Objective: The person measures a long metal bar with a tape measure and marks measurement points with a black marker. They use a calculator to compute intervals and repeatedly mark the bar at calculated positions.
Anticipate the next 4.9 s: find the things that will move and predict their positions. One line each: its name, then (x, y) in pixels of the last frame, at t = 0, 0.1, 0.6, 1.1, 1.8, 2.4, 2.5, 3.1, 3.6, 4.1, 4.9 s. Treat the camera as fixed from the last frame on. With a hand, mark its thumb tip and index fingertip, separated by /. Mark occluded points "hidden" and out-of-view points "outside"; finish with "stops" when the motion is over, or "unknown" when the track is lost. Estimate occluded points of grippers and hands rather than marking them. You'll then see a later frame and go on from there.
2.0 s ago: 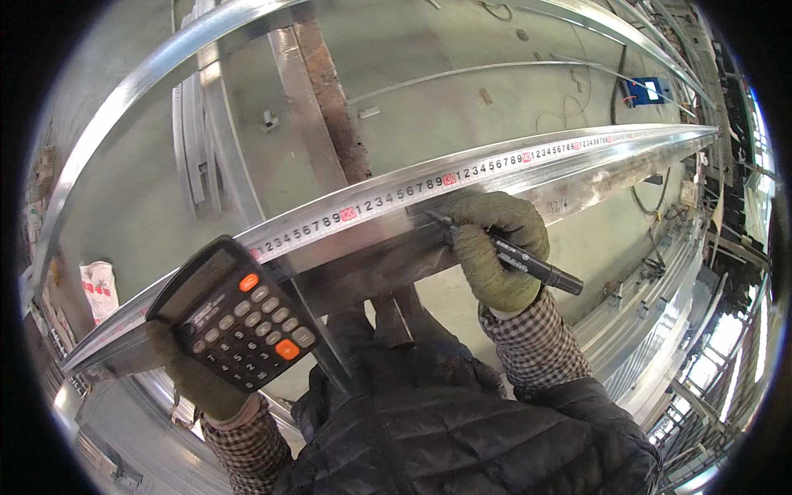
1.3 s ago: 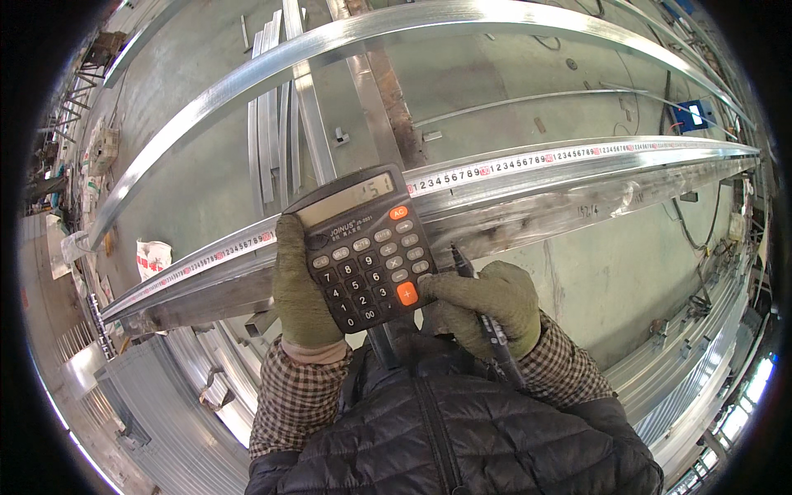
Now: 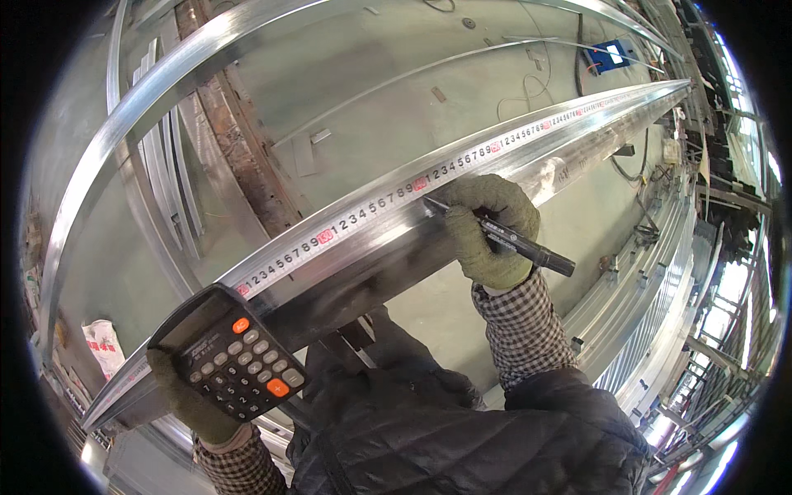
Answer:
black calculator: (228, 354) (227, 357) (227, 360) (225, 362) (265, 448) (232, 474) (228, 473) (187, 475) (169, 476) (163, 479) (142, 472)
black marker pen: (505, 238) (503, 240) (497, 241) (520, 231) (356, 437) (234, 402) (227, 397) (162, 423) (134, 426) (125, 429) (120, 434)
left hand: (151, 351)/(190, 312) (150, 353)/(183, 316) (149, 357)/(179, 317) (149, 364)/(180, 321) (208, 450)/(236, 416) (197, 479)/(207, 454) (195, 479)/(204, 454) (164, 478)/(169, 456) (151, 477)/(153, 461) (151, 483)/(148, 465) (128, 472)/(128, 458)
right hand: (436, 211)/(445, 198) (437, 211)/(446, 200) (431, 211)/(443, 200) (454, 216)/(461, 204) (308, 430)/(285, 414) (219, 393)/(198, 389) (214, 390)/(193, 385) (159, 418)/(141, 417) (136, 426)/(120, 422) (125, 429)/(114, 427) (120, 433)/(106, 429)

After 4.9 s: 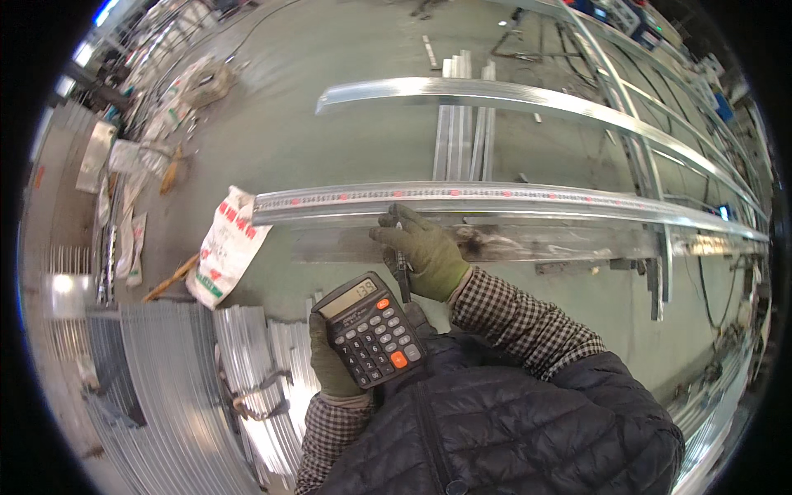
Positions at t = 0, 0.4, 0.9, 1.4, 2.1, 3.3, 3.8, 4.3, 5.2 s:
black calculator: (369, 332) (380, 311) (417, 307) (507, 315) (619, 270) (675, 296) (690, 294) (691, 277) (682, 236)
black marker pen: (401, 257) (451, 252) (534, 244) (602, 243) (640, 242) (675, 242) (670, 246) (680, 249) (714, 239)
left hand: (313, 315)/(354, 296) (330, 282)/(375, 274) (375, 267)/(421, 265) (478, 277)/(503, 275) (614, 226)/(621, 246) (674, 268)/(673, 275) (688, 271)/(685, 271) (687, 259)/(687, 255) (683, 215)/(672, 216)
right hand: (395, 258)/(380, 232) (443, 254)/(439, 226) (528, 234)/(535, 211) (594, 235)/(603, 216) (637, 234)/(643, 217) (672, 241)/(676, 222) (667, 253)/(670, 227) (676, 253)/(678, 232) (701, 231)/(703, 225)

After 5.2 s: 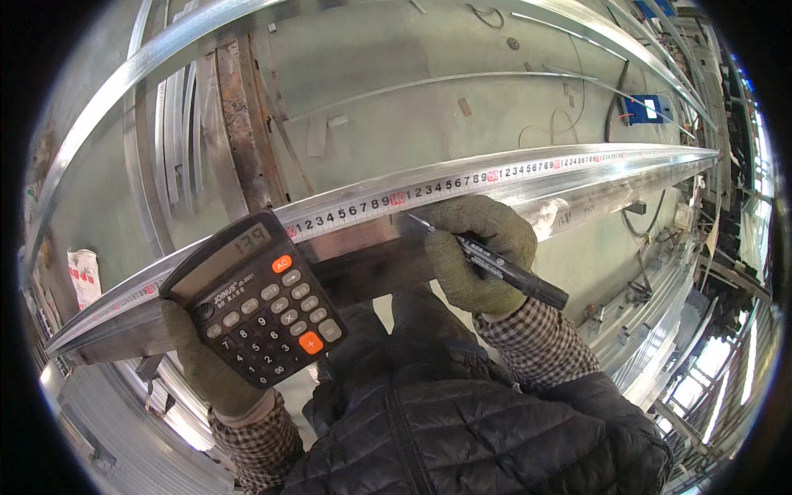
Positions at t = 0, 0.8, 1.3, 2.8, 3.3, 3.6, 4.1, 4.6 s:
black calculator: (254, 302) (256, 300) (258, 303) (288, 340) (325, 387) (347, 406) (405, 432) (432, 404)
black marker pen: (493, 264) (487, 262) (484, 265) (483, 361) (530, 394) (568, 399) (586, 429) (541, 425)
left hand: (163, 304)/(206, 260) (163, 305)/(203, 265) (164, 304)/(204, 266) (179, 340)/(236, 283) (197, 424)/(247, 330) (205, 462)/(278, 329) outside/(340, 343) (207, 463)/(422, 290)
right hand: (423, 233)/(429, 214) (420, 236)/(429, 221) (422, 235)/(424, 222) (434, 338)/(425, 330) (477, 406)/(488, 388) (529, 398)/(542, 393) (507, 432)/(550, 452) (469, 445)/(484, 461)

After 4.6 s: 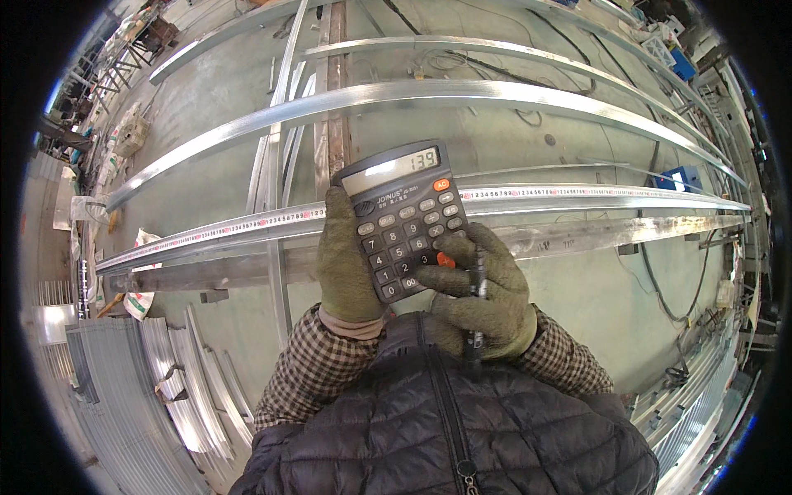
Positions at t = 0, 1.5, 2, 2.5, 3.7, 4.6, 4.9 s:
black calculator: (401, 222) (399, 231) (403, 235) (404, 234) (409, 240) (419, 242) (351, 230)
black marker pen: (478, 301) (500, 310) (481, 314) (478, 311) (524, 306) (544, 281) (525, 271)
left hand: (327, 186)/(402, 179) (323, 198)/(402, 187) (339, 199)/(410, 195) (333, 201)/(405, 197) (340, 205)/(400, 192) (359, 212)/(404, 205) (299, 209)/(338, 197)
right hand: (430, 318)/(432, 306) (452, 304)/(465, 303) (434, 317)/(438, 309) (428, 313)/(427, 304) (479, 299)/(490, 284) (516, 268)/(509, 246) (508, 254)/(499, 242)

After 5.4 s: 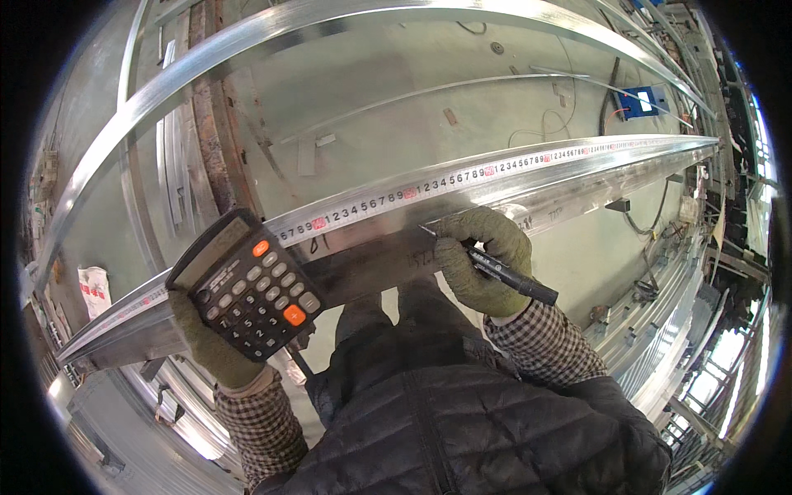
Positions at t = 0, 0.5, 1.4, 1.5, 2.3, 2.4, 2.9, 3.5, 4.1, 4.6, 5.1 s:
black calculator: (244, 287) (241, 301) (239, 304) (239, 304) (328, 270) (351, 268) (446, 242) (388, 233) (381, 241) (374, 252) (381, 249)
black marker pen: (493, 266) (522, 239) (515, 240) (520, 240) (528, 332) (517, 343) (596, 290) (584, 242) (579, 215) stops
left hand: (170, 297)/(209, 252) (170, 301)/(201, 263) (166, 309)/(198, 262) (166, 308)/(198, 262) (226, 255)/(296, 213) (250, 245)/(330, 204) (355, 207)/(422, 173) (313, 213)/(354, 188) (301, 225)/(342, 198) (288, 237)/(326, 205) (299, 232)/(339, 197)
right hand: (437, 244)/(440, 224) (463, 214)/(475, 201) (457, 215)/(468, 209) (459, 216)/(470, 211) (479, 328)/(476, 301) (471, 339)/(458, 319) (552, 286)/(561, 265) (549, 220)/(549, 203) (536, 189)/(543, 181) (538, 186)/(547, 177) (540, 188)/(550, 180)

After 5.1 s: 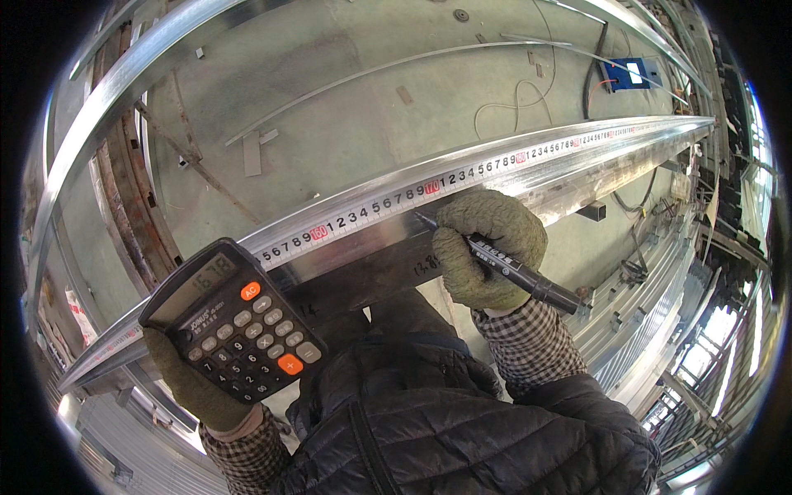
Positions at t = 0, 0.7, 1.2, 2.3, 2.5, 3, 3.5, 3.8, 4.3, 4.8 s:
black calculator: (233, 323) (235, 320) (277, 313) (315, 253) (313, 258) (301, 270) (300, 277) (300, 277) (298, 274) (412, 249)
black marker pen: (500, 262) (530, 254) (472, 369) (577, 232) (561, 231) (590, 213) (588, 218) (587, 216) (600, 211) (595, 305)
left hand: (147, 329)/(185, 273) (148, 325)/(184, 280) (158, 291)/(273, 239) (205, 250)/(269, 198) (203, 264)/(258, 213) (192, 277)/(240, 222) (193, 282)/(234, 220) (195, 285)/(233, 222) (191, 282)/(233, 221) (282, 227)/(376, 173)
right hand: (436, 226)/(448, 215) (462, 229)/(472, 222) (412, 350)/(391, 349) (529, 209)/(527, 191) (510, 210)/(509, 191) (541, 186)/(543, 176) (536, 192)/(536, 177) (536, 190)/(534, 177) (551, 188)/(554, 183) (547, 283)/(552, 267)

